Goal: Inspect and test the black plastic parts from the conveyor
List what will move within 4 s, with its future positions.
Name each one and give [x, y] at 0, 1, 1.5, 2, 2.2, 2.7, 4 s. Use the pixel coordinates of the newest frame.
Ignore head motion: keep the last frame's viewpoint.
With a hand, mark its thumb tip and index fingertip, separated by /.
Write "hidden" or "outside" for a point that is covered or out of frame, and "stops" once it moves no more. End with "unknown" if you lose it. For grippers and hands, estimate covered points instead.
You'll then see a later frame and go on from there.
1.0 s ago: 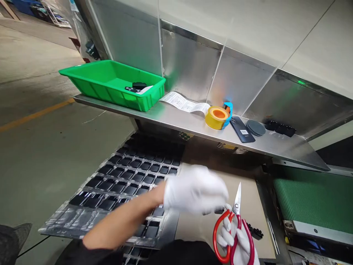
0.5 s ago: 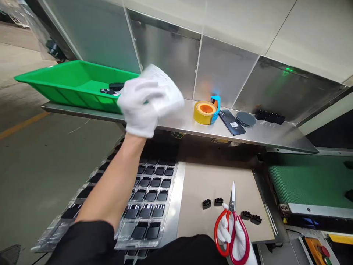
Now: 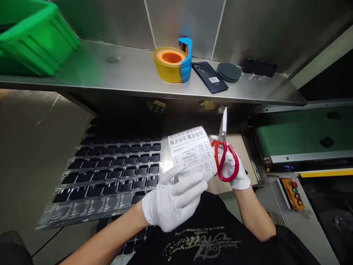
white printed label strip: [191, 155] [195, 173] [186, 179] [186, 181] [186, 184] [188, 186] [190, 186]
red-handled scissors: [223, 144] [244, 187] [248, 201] [242, 210] [240, 210] stops
left hand: [190, 193]/[200, 201] [206, 166]/[214, 147] [203, 167]/[212, 150] [201, 173]/[217, 151] [202, 177]/[220, 154] [204, 176]/[222, 156] [207, 178]/[224, 156]
right hand: [222, 151]/[209, 138] [239, 185]/[243, 193] [246, 198]/[243, 216] [232, 235]/[242, 216] [230, 236]/[239, 213] [228, 234]/[236, 210] [228, 231]/[236, 209]

